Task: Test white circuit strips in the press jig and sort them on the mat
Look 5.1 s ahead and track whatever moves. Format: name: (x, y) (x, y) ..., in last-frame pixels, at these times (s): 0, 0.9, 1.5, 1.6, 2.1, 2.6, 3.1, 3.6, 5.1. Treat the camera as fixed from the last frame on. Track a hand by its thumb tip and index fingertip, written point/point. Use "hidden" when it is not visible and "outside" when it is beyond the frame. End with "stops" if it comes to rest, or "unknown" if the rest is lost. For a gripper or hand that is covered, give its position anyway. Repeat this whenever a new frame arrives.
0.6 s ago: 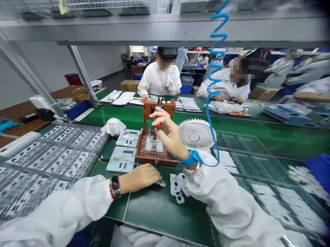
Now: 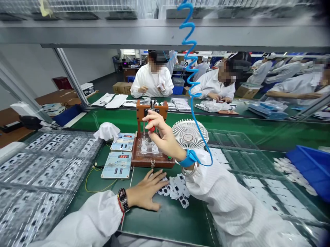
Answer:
red press lever handle: (152, 126) (153, 87) stops
small bunch of white circuit strips: (164, 187) (161, 185) (161, 186) (161, 187) (161, 185) (159, 184) (159, 185) (155, 185) hidden
left hand: (159, 207)/(169, 182) (164, 203)/(167, 179) (163, 203)/(167, 179) (163, 205)/(166, 179) (160, 200)/(165, 179) (159, 195)/(165, 180) (158, 195)/(164, 179) (154, 195)/(158, 176) (144, 150)/(147, 143)
right hand: (150, 131)/(147, 131) (147, 79)/(147, 82) (164, 147)/(160, 147) (159, 150)/(154, 148) (146, 154)/(143, 146) (142, 153)/(143, 141) (204, 156)/(210, 153) (235, 155)/(244, 155) (156, 154)/(155, 146)

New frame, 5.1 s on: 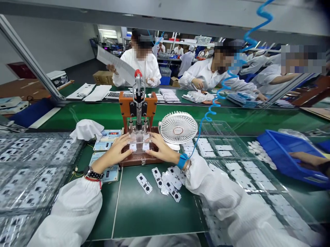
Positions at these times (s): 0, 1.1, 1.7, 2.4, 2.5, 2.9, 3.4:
red press lever handle: (138, 74) (138, 74) (139, 72) (136, 62) (138, 66) (139, 125) (139, 120)
left hand: (133, 148)/(136, 140) (145, 148)/(146, 139) (145, 148)/(147, 139) (122, 156)/(124, 144) (115, 160)/(116, 147) (108, 174)/(113, 146) (102, 169)/(111, 144)
right hand: (146, 152)/(145, 142) (159, 99)/(152, 98) (141, 72)/(136, 70) (127, 50)/(128, 31) (125, 59)/(124, 38) (137, 130)/(122, 129) (163, 159)/(154, 162)

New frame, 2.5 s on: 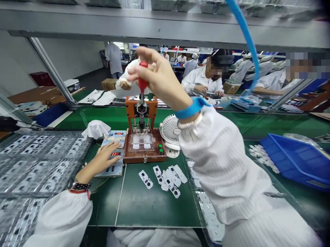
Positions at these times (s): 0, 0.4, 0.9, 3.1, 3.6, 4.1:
red press lever handle: (143, 75) (142, 122) (141, 118) stops
left hand: (121, 157)/(122, 145) (113, 169)/(119, 145) (109, 164)/(117, 143) unknown
right hand: (133, 71)/(132, 56) (140, 126)/(128, 125) (163, 155)/(155, 157) (169, 155)/(167, 156) unknown

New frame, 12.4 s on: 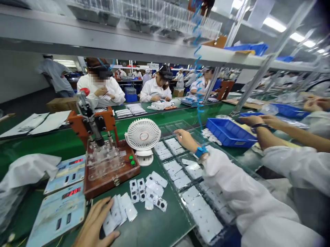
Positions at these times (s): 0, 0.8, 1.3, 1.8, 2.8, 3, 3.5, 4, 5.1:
red press lever handle: (85, 92) (85, 92) (85, 92) (85, 92) (85, 92) (85, 92) (85, 92) (82, 77) (97, 128)
white circuit strip: hidden (95, 167) (101, 163) (101, 165) stops
white circuit strip: hidden (114, 215) (117, 163) (114, 161) stops
left hand: (109, 228)/(110, 202) (98, 175)/(96, 162) (103, 169)/(105, 157) (102, 171)/(106, 159) (115, 163)/(115, 153) (116, 163)/(116, 150) (116, 162)/(118, 153) (85, 189)/(91, 176) (62, 220)/(65, 181)
right hand: (175, 136)/(172, 134) (115, 240)/(106, 213) (114, 177)/(110, 164) (113, 167)/(109, 160) (126, 154)/(116, 152) (129, 147)/(120, 147) (115, 99)/(107, 96) (70, 82)/(65, 70) (152, 167)/(149, 169)

